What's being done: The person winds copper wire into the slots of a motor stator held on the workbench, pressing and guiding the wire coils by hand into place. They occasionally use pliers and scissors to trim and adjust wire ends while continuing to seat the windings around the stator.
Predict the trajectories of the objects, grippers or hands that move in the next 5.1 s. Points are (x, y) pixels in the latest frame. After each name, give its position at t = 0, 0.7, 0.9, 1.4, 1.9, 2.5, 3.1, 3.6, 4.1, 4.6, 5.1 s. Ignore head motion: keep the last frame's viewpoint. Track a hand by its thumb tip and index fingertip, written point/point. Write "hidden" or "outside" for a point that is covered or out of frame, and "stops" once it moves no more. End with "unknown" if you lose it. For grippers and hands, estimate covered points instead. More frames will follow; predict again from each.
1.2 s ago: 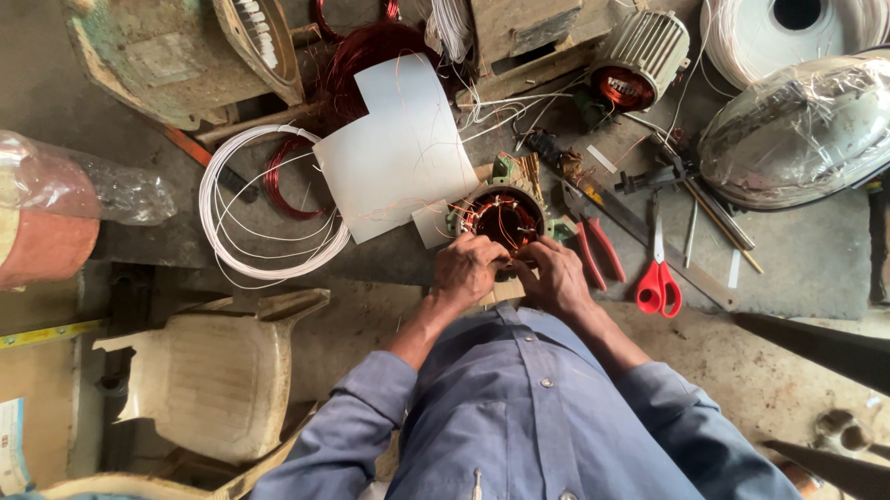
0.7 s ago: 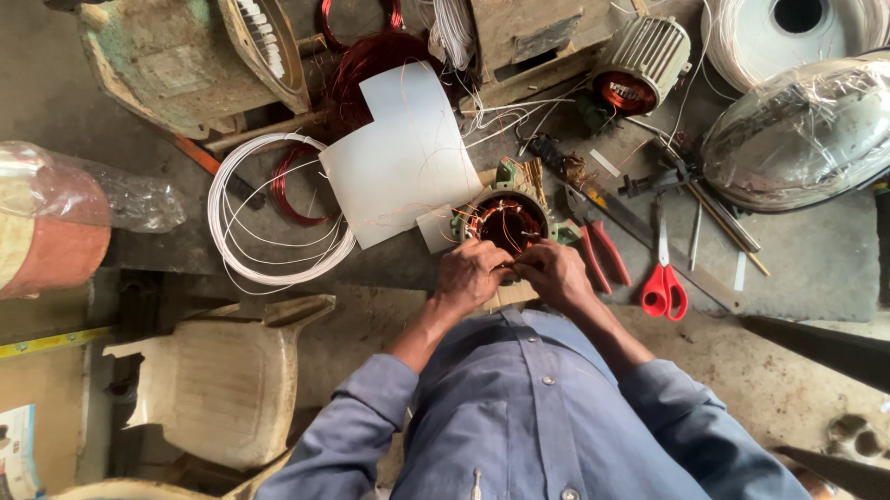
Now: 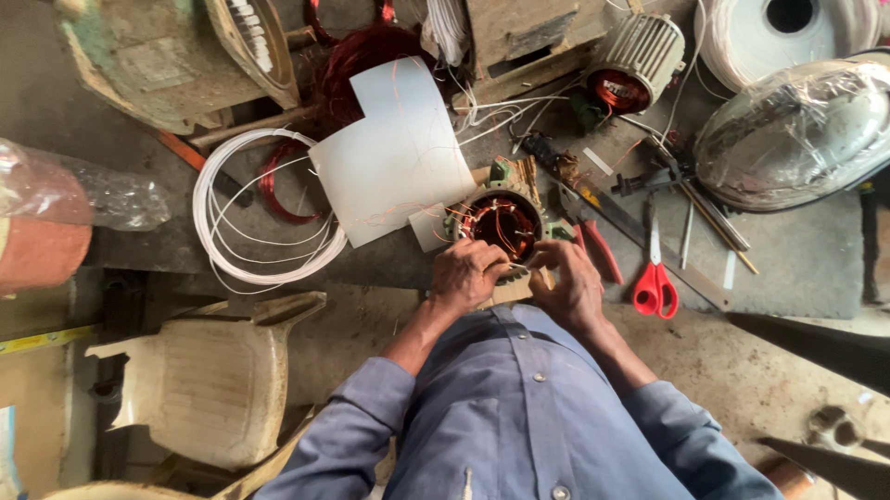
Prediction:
red-handled pliers: (587, 232) (619, 267) (588, 304) (576, 302) (577, 308) (592, 299) (624, 266) stops
left hand: (508, 266)/(503, 264) (507, 264)/(502, 265) (505, 266)/(502, 267) (505, 267)/(501, 266) (518, 280)/(516, 279) (509, 273)/(517, 269) (512, 263)/(513, 263) (520, 262)/(519, 261) (523, 268)/(521, 266) stops
right hand: (542, 269)/(544, 247) (611, 306)/(602, 302) (614, 350)/(603, 318) (604, 330)/(590, 313) (614, 340)/(595, 324) (641, 326)/(601, 307) (606, 275)/(620, 248) (566, 266)/(565, 264) (537, 282)/(541, 277) (535, 279)/(541, 266) (542, 268)/(545, 271)

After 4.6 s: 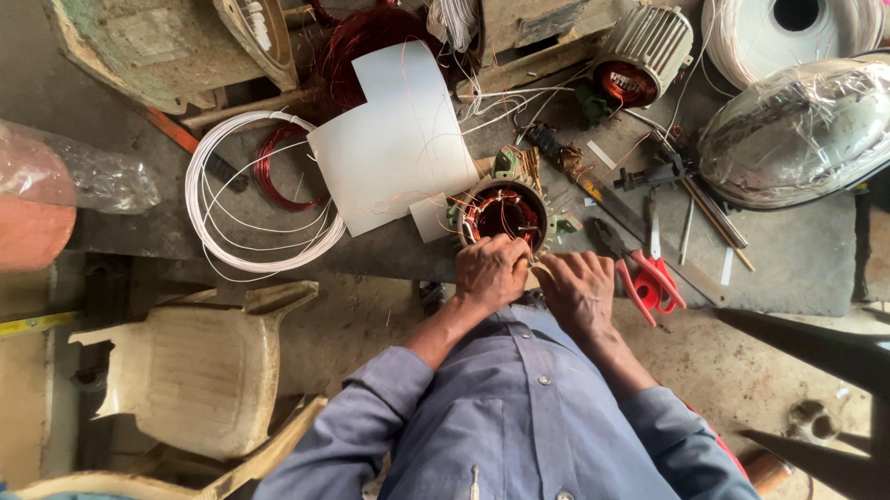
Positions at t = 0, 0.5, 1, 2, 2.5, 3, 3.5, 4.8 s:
left hand: (525, 259)/(523, 256) (527, 258)/(523, 258) (528, 261)/(525, 259) (528, 261)/(526, 257) (526, 262)/(525, 257) (526, 261)/(526, 257) (524, 262)/(524, 258) (507, 251)/(503, 251)
right hand: (535, 271)/(542, 259) (541, 261)/(544, 264) (539, 264)/(544, 261) (543, 276)/(543, 268) (547, 272)/(552, 258) (549, 268)/(553, 259) (541, 274)/(547, 267) (643, 286)/(653, 265)

